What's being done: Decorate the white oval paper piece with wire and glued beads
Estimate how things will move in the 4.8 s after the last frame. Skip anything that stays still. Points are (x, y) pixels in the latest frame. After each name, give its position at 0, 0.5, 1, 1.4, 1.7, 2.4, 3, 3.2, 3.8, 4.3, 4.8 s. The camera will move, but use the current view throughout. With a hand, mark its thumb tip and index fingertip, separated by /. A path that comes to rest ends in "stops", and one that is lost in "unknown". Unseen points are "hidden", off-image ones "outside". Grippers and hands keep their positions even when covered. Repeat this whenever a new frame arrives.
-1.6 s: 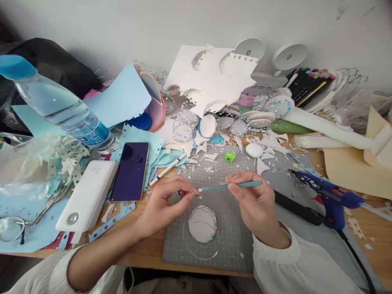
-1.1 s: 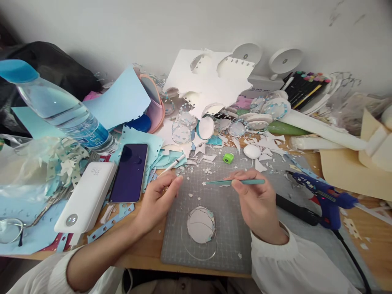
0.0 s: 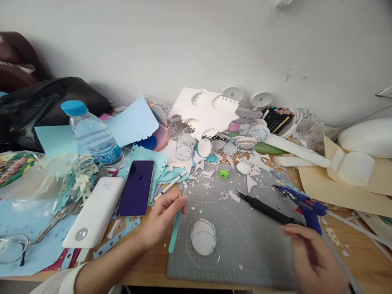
teal tweezers: (177, 222) (176, 229) (179, 230) (180, 231) stops
blue hot glue gun: (305, 204) (305, 204) (295, 184) (239, 197) (239, 197) (238, 198) (239, 199) (239, 199) (240, 201) (241, 202) (242, 205)
small white bead: hidden hidden (195, 195) (197, 198) (199, 201) stops
left hand: (186, 195)/(180, 215) (193, 201)/(182, 220) (197, 203)/(183, 223) (196, 206)/(184, 227) (198, 208)/(185, 231) (198, 210)/(185, 230) (200, 210)/(184, 230) stops
right hand: (291, 233)/(286, 231) (300, 211)/(312, 220) (268, 191)/(284, 203) (232, 203)/(241, 218) (233, 204)/(242, 219) (234, 206)/(244, 221) (235, 206)/(243, 221) (236, 206)/(244, 222) (235, 207)/(240, 217) (233, 205)/(237, 207) (232, 206)/(239, 208)

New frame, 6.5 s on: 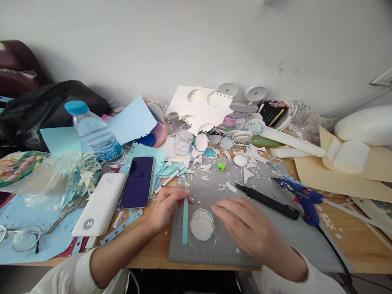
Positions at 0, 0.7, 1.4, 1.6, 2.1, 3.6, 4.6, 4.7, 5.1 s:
teal tweezers: (186, 217) (236, 188) (241, 175) (239, 179) (236, 183) (231, 185) (226, 182) stops
white oval paper piece with wire: (202, 225) (202, 225) (202, 210) (202, 210) (209, 211) (209, 216) (210, 206) (208, 205) (202, 208)
small white bead: hidden hidden (217, 188) (214, 192) (211, 197) (211, 200) hidden hidden hidden
left hand: (188, 191)/(192, 205) (196, 193)/(199, 201) (197, 206)/(201, 201) (198, 206)/(201, 208) (201, 213)/(206, 211) (201, 216)/(207, 212) (190, 191)/(200, 185) (194, 194)/(201, 191) (199, 198)/(201, 201)
right hand: (228, 217)/(212, 211) (221, 187)/(221, 184) (232, 180)/(235, 175) (230, 183)/(233, 180) (225, 189)/(229, 185) (222, 191)/(224, 186) (222, 182)/(225, 180) (222, 181)/(225, 180) (221, 184)/(224, 183)

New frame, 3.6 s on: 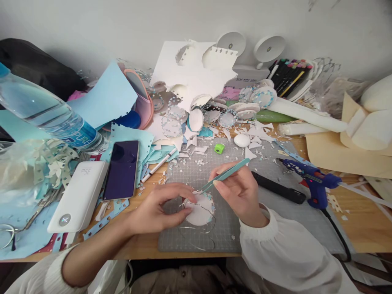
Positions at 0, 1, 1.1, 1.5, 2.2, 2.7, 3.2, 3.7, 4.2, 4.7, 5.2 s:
teal tweezers: (227, 174) (221, 169) (222, 168) (221, 171) (221, 172) (226, 165) (213, 175) (215, 186) (213, 181) (214, 179) (220, 185)
white oval paper piece with wire: (200, 208) (200, 200) (199, 198) (192, 199) (188, 206) (185, 199) (188, 187) (189, 191) (187, 188) (185, 192) (189, 200)
left hand: (190, 209)/(197, 206) (175, 183)/(188, 174) (181, 186)/(190, 181) (188, 190)/(191, 192) (185, 191)/(189, 193) (181, 184)/(183, 187) (182, 182)/(182, 181) (189, 196)/(186, 187) (186, 194)/(192, 181) (190, 220)/(190, 170) (193, 226)/(195, 180)
right hand: (216, 182)/(218, 176) (216, 170)/(220, 167) (216, 169)/(221, 166) (214, 173)/(219, 170) (214, 175)/(217, 173) (230, 155)/(232, 162) (206, 180)/(204, 187) (201, 191)/(212, 198) (202, 186)/(206, 193) (204, 180)/(205, 190) (199, 189)/(197, 184)

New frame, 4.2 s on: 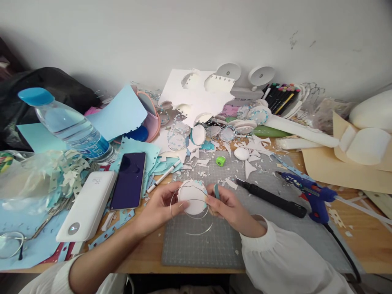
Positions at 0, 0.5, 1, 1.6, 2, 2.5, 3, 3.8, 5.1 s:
white oval paper piece with wire: (193, 198) (191, 202) (194, 209) (194, 205) (194, 209) (191, 210) (193, 202) stops
left hand: (192, 204)/(197, 191) (196, 229)/(195, 181) (198, 236)/(199, 191) (200, 230)/(198, 186) (195, 243)/(195, 186) (186, 240)/(189, 194) (139, 180)/(132, 164) (132, 174)/(120, 166) (97, 198)/(118, 186)
right hand: (206, 197)/(210, 204) (208, 191)/(210, 201) (204, 200)/(201, 195) (204, 194)/(208, 195) (202, 199)/(207, 200) (199, 201)/(207, 202) (198, 196)/(205, 197) stops

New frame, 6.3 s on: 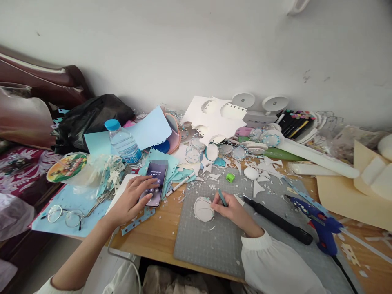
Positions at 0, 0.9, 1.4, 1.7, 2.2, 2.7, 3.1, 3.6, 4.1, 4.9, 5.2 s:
white oval paper piece with wire: (204, 209) (204, 209) (204, 209) (204, 209) (204, 210) (204, 209) (205, 208) (209, 204) (208, 201) (206, 206) (209, 205)
left hand: (150, 195)/(159, 186) (149, 192)/(157, 183) (144, 190)/(153, 181) (142, 194)/(152, 187) (141, 201)/(151, 196) (148, 192)/(155, 183) (154, 198)/(159, 191) (201, 204)/(208, 193) (206, 225)/(210, 190) (214, 226)/(206, 195) (199, 199)/(204, 203)
right hand: (210, 204)/(215, 206) (209, 204)/(215, 207) (210, 204)/(215, 206) (211, 204)/(215, 206) (211, 204)/(215, 206) (210, 204)/(215, 206) (211, 203)/(216, 206) (217, 196)/(217, 200) (216, 194)/(217, 200) (212, 200)/(214, 202) (214, 201)/(218, 205)

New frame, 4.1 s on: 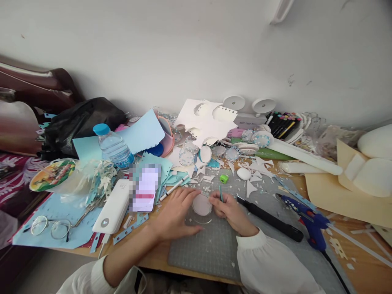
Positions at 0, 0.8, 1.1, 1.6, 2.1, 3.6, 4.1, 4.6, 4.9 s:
teal tweezers: (221, 195) (219, 198) (221, 198) (225, 201) (223, 201) (222, 196) (225, 195) (228, 222) (231, 241)
white oval paper piece with wire: (202, 204) (200, 209) (203, 208) (207, 214) (203, 207) (204, 205) (205, 210) (202, 230) (203, 245)
left hand: (201, 228)/(204, 192) (208, 229)/(200, 198) (193, 203)/(198, 206) (199, 205)/(200, 209) (190, 197)/(191, 197) (162, 178)/(143, 180) (186, 205)/(190, 202) (192, 217)/(182, 232) (193, 229)/(180, 246)
right hand: (210, 196)/(211, 202) (206, 202)/(209, 205) (208, 203)/(212, 208) (208, 206)/(214, 210) (209, 205)/(214, 210) (210, 200)/(215, 204) (212, 201)/(218, 208) (208, 223)/(213, 225) (209, 232)/(217, 244)

